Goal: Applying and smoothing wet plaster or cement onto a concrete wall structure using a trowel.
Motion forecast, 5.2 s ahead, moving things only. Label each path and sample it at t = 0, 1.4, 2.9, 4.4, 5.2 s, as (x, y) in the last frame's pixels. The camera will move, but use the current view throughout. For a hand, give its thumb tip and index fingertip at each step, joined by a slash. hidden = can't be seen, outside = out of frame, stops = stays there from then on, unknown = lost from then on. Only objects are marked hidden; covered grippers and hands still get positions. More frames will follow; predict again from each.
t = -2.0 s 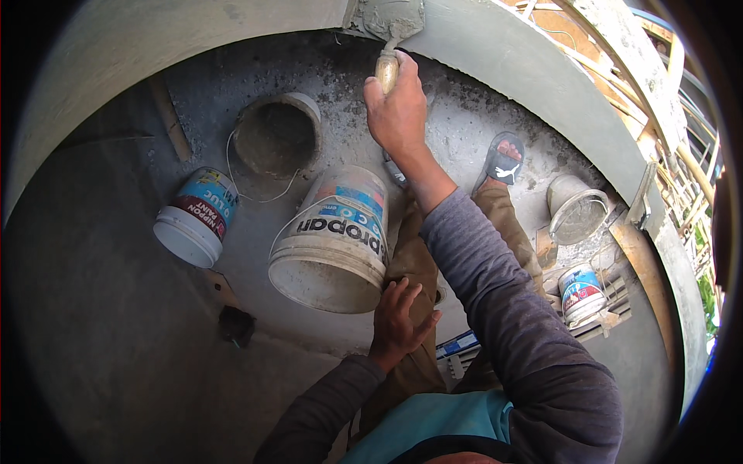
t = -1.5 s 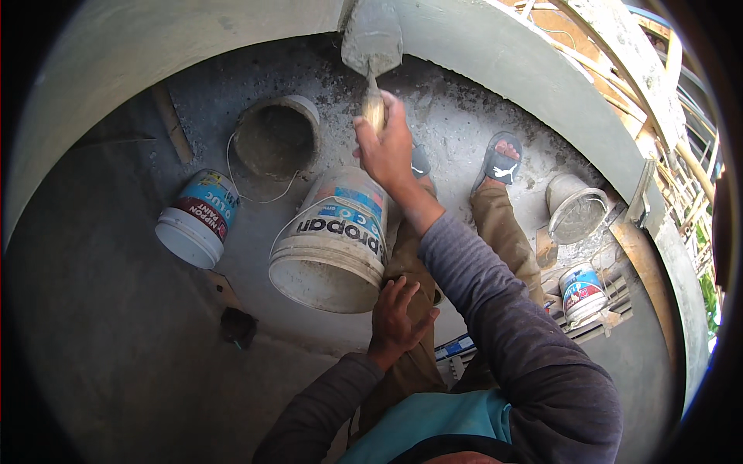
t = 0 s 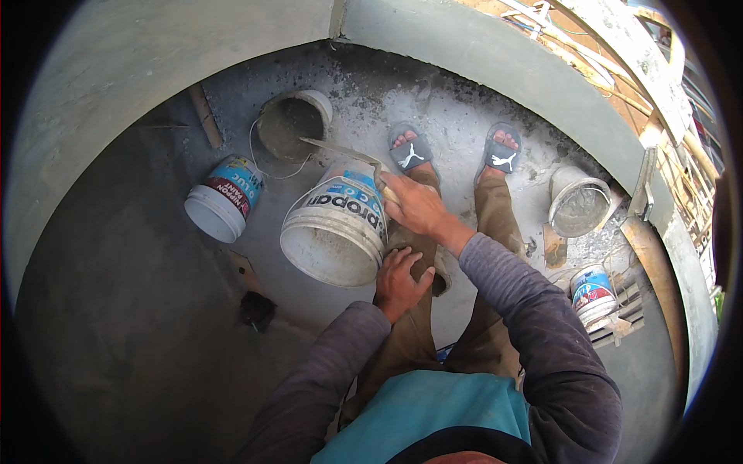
pointed trowel with wooden handle: (362, 159) (567, 242) (447, 143) (339, 77) (329, 62)
left hand: (429, 268)/(418, 251) (416, 260)/(410, 250) (405, 229)/(372, 199) (372, 228)/(361, 207) (371, 226)/(355, 200)
right hand: (390, 201)/(386, 173) (552, 269)/(561, 262) (466, 184)/(479, 158) (342, 126)/(368, 97) (335, 117)/(359, 82)

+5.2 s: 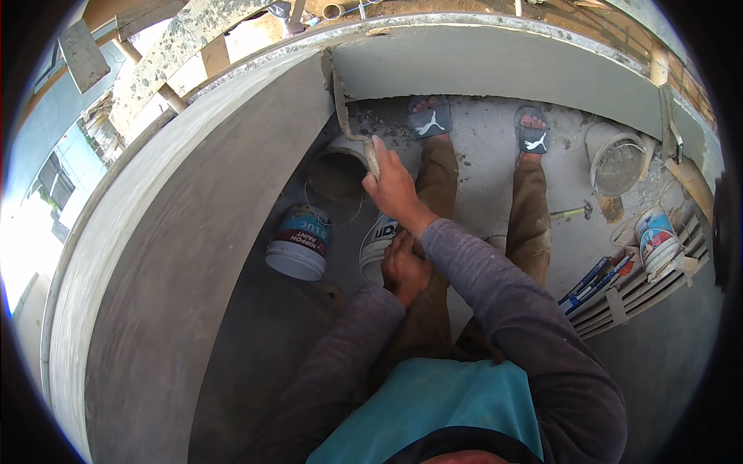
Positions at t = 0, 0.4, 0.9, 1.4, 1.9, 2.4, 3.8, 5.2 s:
pointed trowel with wooden handle: (346, 128) (348, 121) (351, 119) (345, 123) (347, 119) (326, 95) (338, 110) (345, 136)
right hand: (371, 173)/(378, 135) (377, 166)/(382, 127) (379, 164)/(384, 123) (378, 173)/(381, 132) (381, 167)/(382, 124) (364, 138)/(367, 94) (372, 152)/(373, 112) (376, 176)/(379, 141)

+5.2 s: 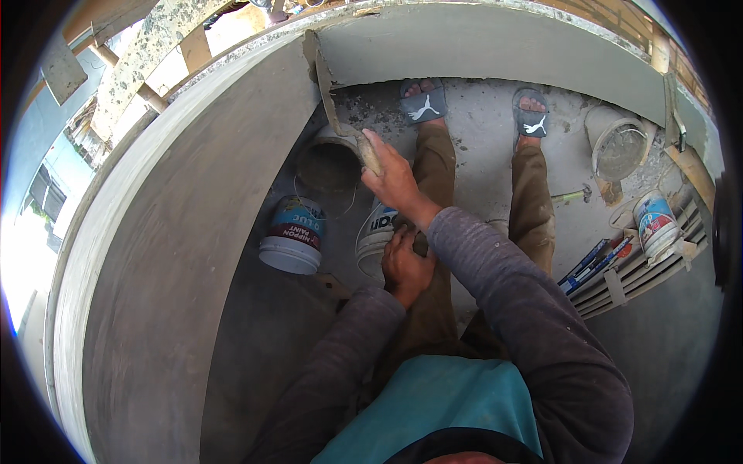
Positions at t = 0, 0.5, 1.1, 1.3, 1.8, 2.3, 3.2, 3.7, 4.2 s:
pointed trowel with wooden handle: (334, 124) (334, 122) (313, 121) (333, 93) (345, 124) (381, 140) (470, 29) (353, 180) (319, 286)
left hand: (433, 245)/(413, 226) (435, 245)/(413, 227) (432, 242)/(412, 225) (436, 240)/(418, 223) (434, 245)/(413, 225) (441, 236)/(418, 218) (548, 152)/(533, 150) (426, 192)/(413, 147) (313, 287)/(309, 256)
right hand: (370, 167)/(371, 128) (367, 163)/(368, 123) (357, 165)/(352, 120) (364, 135)/(368, 91) (371, 165)/(376, 126) (410, 199)/(406, 159) (530, 69)/(520, 33) (442, 190)/(421, 172) (376, 73)/(349, 60)

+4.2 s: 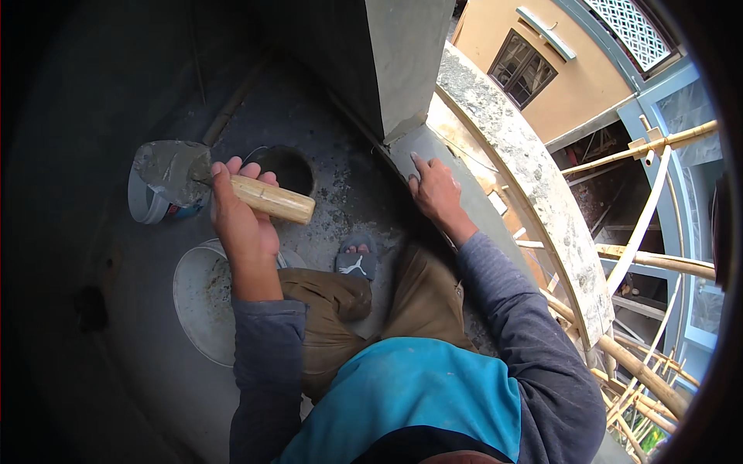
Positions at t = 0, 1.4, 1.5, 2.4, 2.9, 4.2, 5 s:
pointed trowel with wooden handle: (203, 177) (237, 153) (236, 153) (346, 192) (483, 205) (438, 146) (435, 182)
left hand: (214, 163)/(235, 158) (251, 136)/(268, 141) (252, 137)/(270, 141) (381, 205)/(388, 195) (434, 285)/(419, 278) (434, 265)/(428, 245) (460, 253)/(457, 241)
right hand: (414, 175)/(415, 153) (380, 166)/(397, 142) (377, 173)/(391, 148) (393, 225)/(390, 195) (499, 221)/(481, 241) (455, 138)/(467, 134) (439, 199)/(442, 205)

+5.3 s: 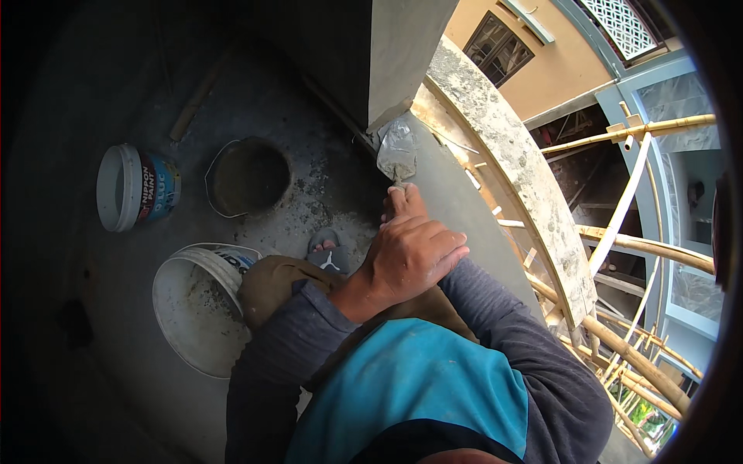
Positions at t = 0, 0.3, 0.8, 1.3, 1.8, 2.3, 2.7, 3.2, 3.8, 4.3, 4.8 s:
pointed trowel with wooden handle: (397, 168) (383, 176) (392, 170) (405, 170) (401, 152) (405, 180) (458, 219) (424, 170) (435, 178) (284, 151) (165, 170)
rectangular finishing trowel with black handle: hidden hidden hidden hidden hidden hidden (558, 367) (549, 356) (530, 388) (550, 270) (427, 158)
left hand: (459, 248)/(459, 236) (455, 251)/(456, 240) (457, 253)/(457, 244) (459, 250)/(460, 238) (471, 247)/(454, 245) (377, 170)/(373, 180) (457, 240)/(455, 248) (434, 196)/(425, 199) (437, 212)/(431, 209) (327, 184)/(336, 165) (167, 159)/(181, 155)
right hand: (387, 192)/(390, 193) (383, 212)/(392, 197) (385, 187)/(388, 191) (384, 173)/(386, 180) (386, 154)/(382, 162) (388, 191)/(385, 192) (443, 263)/(452, 243) (527, 365)/(546, 368) (524, 387)/(527, 394) (547, 268)/(536, 271) (410, 143)/(406, 149)

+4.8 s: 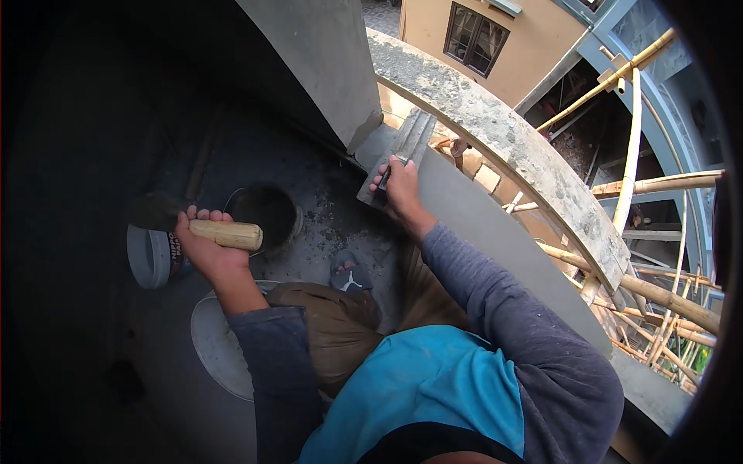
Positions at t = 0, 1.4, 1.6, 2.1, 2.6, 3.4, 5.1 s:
pointed trowel with wooden handle: (180, 220) (188, 204) (191, 205) (189, 200) (187, 205) (186, 203) (192, 196)
rectangular finishing trowel with black handle: (397, 160) (396, 168) (367, 159) (362, 151) (443, 195) (380, 167) (382, 181)
left hand: (180, 211)/(191, 206) (190, 196)/(203, 191) (195, 197)/(207, 196) (195, 192)/(207, 190) (194, 194)/(206, 190) (192, 194)/(203, 190) (200, 185)/(204, 178)
right hand: (391, 151)/(391, 158) (401, 163)/(399, 171) (368, 150)/(368, 159) (351, 151)/(352, 159) (436, 188)/(435, 195) (364, 158)/(367, 167) (408, 193)/(404, 178)

